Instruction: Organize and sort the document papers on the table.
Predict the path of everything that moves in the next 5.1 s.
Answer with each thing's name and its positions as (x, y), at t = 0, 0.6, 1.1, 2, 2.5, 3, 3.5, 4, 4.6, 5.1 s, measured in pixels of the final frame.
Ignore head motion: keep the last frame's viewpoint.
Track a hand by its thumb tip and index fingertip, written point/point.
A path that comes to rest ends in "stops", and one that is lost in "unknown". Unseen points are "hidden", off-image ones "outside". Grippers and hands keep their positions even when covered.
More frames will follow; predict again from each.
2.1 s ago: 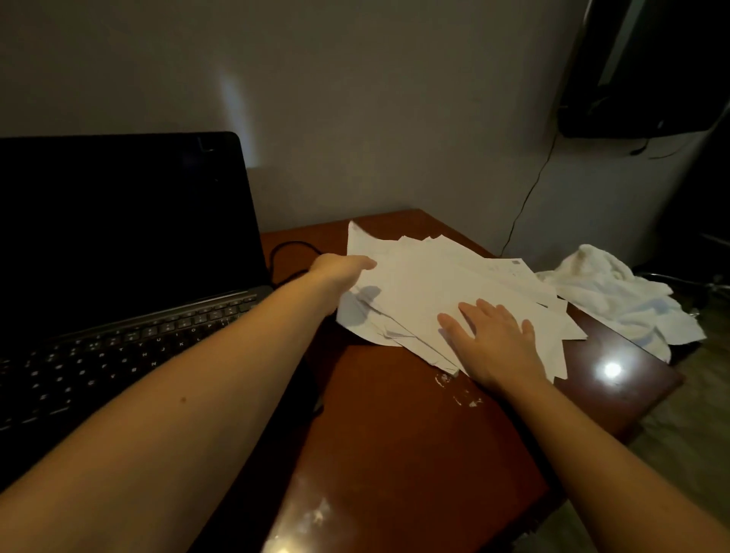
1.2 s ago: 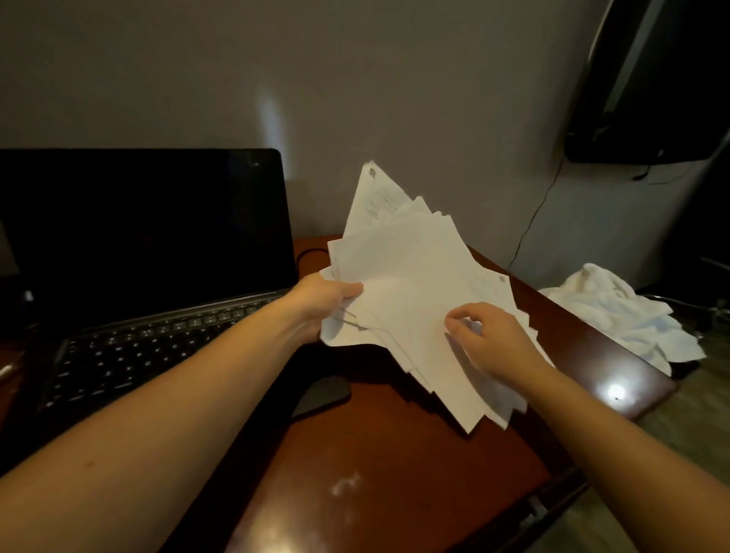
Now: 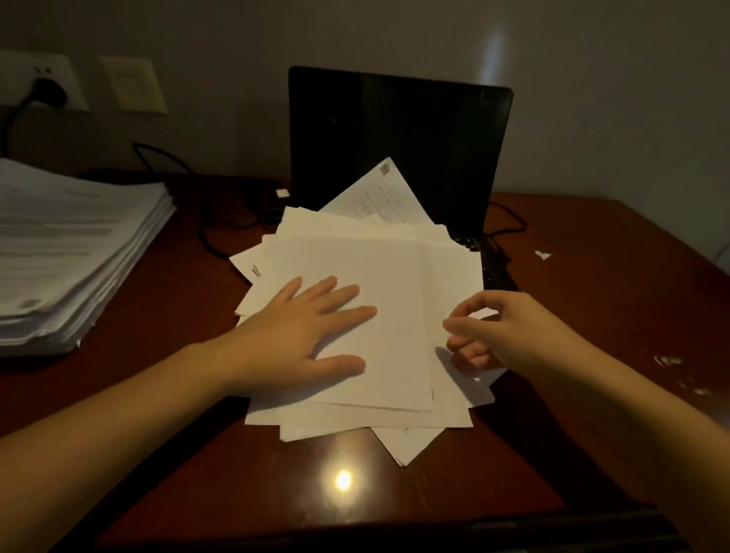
first sheaf of white printed papers: (354, 314) (333, 299) (349, 305) (350, 308) (356, 306) (361, 306) (336, 293) (336, 291) (354, 292) (343, 303)
left hand: (363, 358)/(376, 300) (364, 366)/(379, 306) (392, 392)/(416, 340) (397, 381)/(415, 307) (405, 392)/(420, 310) (382, 324)/(375, 242) (367, 334)/(400, 297) (377, 324)/(410, 315) (257, 254)/(245, 253) (268, 298)/(267, 307)
right hand: (443, 325)/(447, 320) (391, 354)/(400, 310) (461, 358)/(473, 324) (482, 330)/(467, 335) (450, 368)/(455, 396) (457, 336)/(445, 362) (441, 307)/(416, 330) (467, 331)/(489, 338) (506, 302)/(485, 317) (493, 299)/(475, 319)

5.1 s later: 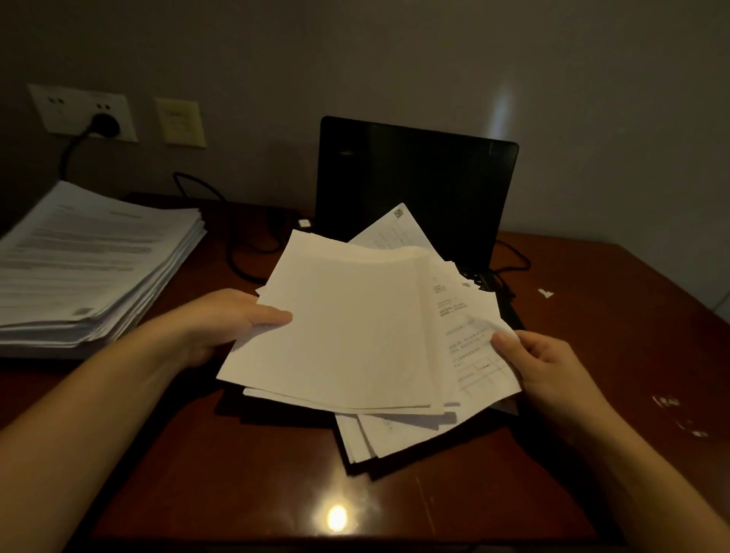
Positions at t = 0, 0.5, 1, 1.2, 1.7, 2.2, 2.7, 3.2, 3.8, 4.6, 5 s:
first sheaf of white printed papers: (359, 328) (389, 300) (382, 294) (385, 312) (389, 335) (369, 314) (363, 327) (367, 313) (360, 258) (350, 266) (359, 279)
left hand: (291, 320)/(288, 328) (275, 301)/(283, 300) (287, 307)/(290, 297) (296, 316)/(299, 304) (334, 338)/(346, 319) (331, 287)/(342, 258) (302, 315)/(312, 284) (327, 296)/(340, 277) (298, 241)/(317, 225) (288, 210)/(298, 222) (331, 211)/(332, 228)
right hand: (498, 332)/(481, 350) (576, 315)/(558, 320) (541, 292)/(525, 296) (511, 332)/(500, 339) (469, 355)/(461, 383) (447, 326)/(449, 359) (421, 333)/(419, 334) (421, 345)/(420, 336) (464, 279)/(461, 274) (507, 190)/(493, 194) (455, 157)/(440, 180)

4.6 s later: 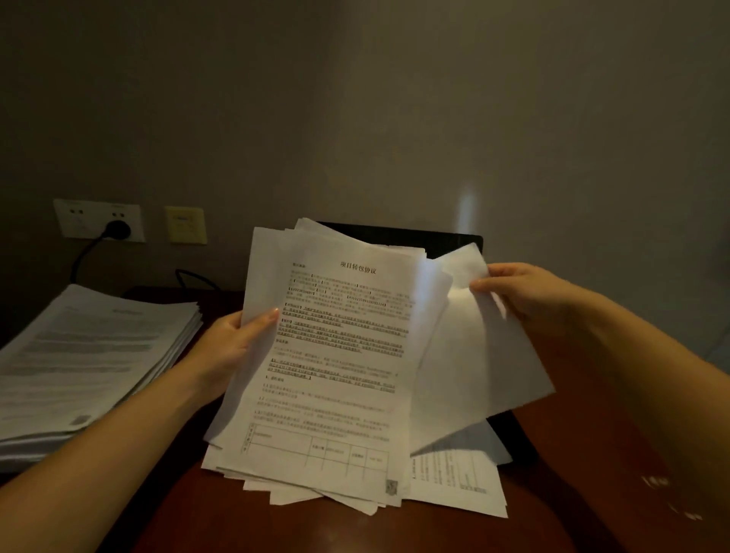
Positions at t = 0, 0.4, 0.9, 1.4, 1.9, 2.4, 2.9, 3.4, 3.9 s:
first sheaf of white printed papers: (336, 359) (344, 371) (334, 348) (350, 314) (370, 298) (381, 298) (338, 306) (153, 344) (44, 351)
left hand: (280, 312)/(289, 319) (318, 312)/(319, 323) (302, 298)/(305, 302) (297, 279)/(299, 283) (317, 275)/(315, 266) (331, 299)/(318, 282) (290, 316)/(285, 286) (110, 336)/(121, 294) (0, 340)/(26, 316)
right hand: (471, 285)/(460, 288) (422, 262)/(412, 279) (419, 255)/(414, 261) (404, 312)/(409, 291) (412, 298)/(426, 279) (410, 317)/(424, 292) (383, 323)/(391, 300) (232, 344)/(229, 303) (144, 352)/(165, 308)

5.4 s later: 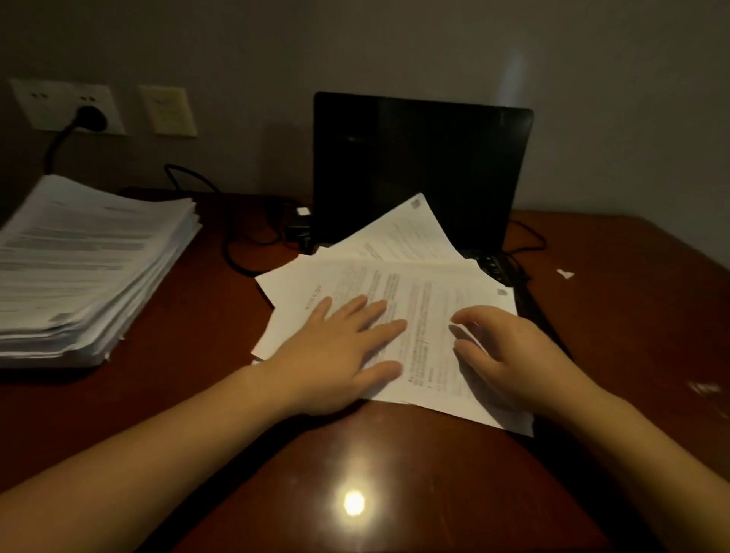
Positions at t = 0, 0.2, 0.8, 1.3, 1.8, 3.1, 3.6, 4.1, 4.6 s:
second sheaf of white printed papers: (388, 319) (409, 327) (375, 359) (363, 360) (339, 360) (329, 363) (315, 361) (335, 349) (328, 358)
left hand: (400, 363)/(408, 315) (385, 354)/(401, 320) (401, 378)/(401, 318) (393, 375)/(408, 346) (391, 404)/(406, 347) (385, 418)/(396, 347) (392, 429)/(397, 335) (353, 367)/(390, 324) (365, 373)/(381, 329)
right hand: (452, 336)/(447, 316) (474, 325)/(475, 302) (441, 395)/(454, 388) (445, 408)/(448, 349) (418, 407)/(437, 335) (425, 379)/(444, 330) (421, 385)/(435, 330) (451, 358)/(465, 291) (446, 379)/(436, 371)

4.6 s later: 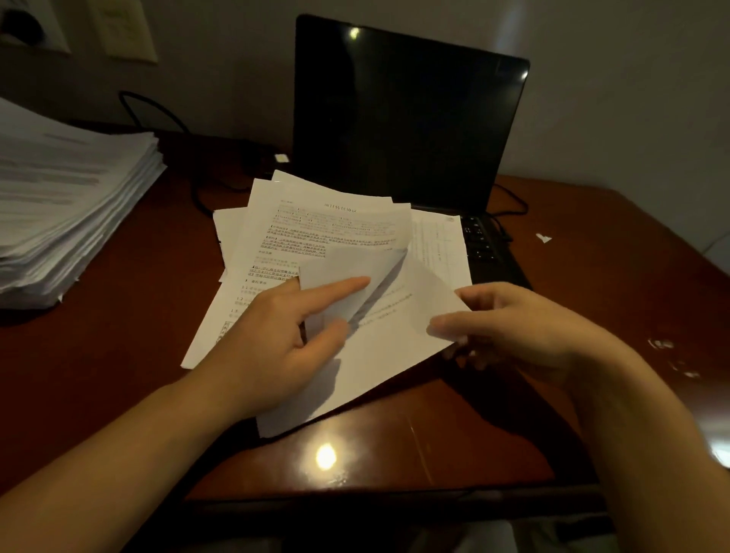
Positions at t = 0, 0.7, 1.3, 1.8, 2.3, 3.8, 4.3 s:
second sheaf of white printed papers: (319, 285) (345, 302) (327, 305) (331, 274) (387, 167) outside outside
left hand: (350, 317)/(368, 274) (361, 334)/(384, 257) (392, 384)/(375, 252) (307, 271)/(309, 229) (280, 210)/(285, 176) outside outside
right hand: (431, 326)/(420, 320) (442, 336)/(419, 349) (435, 269)/(400, 289) (409, 321)/(400, 293) (439, 286)/(442, 250) (145, 143)/(147, 103) (42, 203)/(76, 176)

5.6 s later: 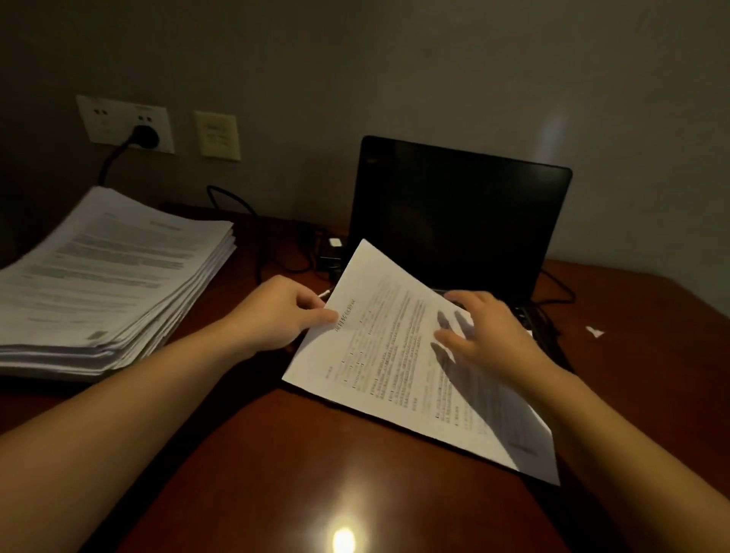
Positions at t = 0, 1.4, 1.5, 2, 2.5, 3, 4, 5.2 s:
printed white sheet: (422, 363) (97, 259) (87, 266) (80, 272) (32, 305) (34, 174) (63, 225) (50, 274)
thick stack of printed documents: (112, 287) (112, 287) (112, 287) (77, 299) (32, 320) (37, 178) (77, 227) (60, 275)
left hand: (339, 315)/(335, 326) (57, 233)/(48, 183) (40, 249)/(44, 212) (52, 256)/(53, 270) (6, 281)/(11, 288) outside (19, 211)/(34, 207) outside
right hand: (433, 329)/(444, 286) (173, 291)/(173, 269) (158, 296)/(181, 264) (156, 275)/(205, 238) (126, 288)/(167, 259) (126, 194)/(148, 163) (147, 236)/(174, 209) (190, 252)/(210, 224)

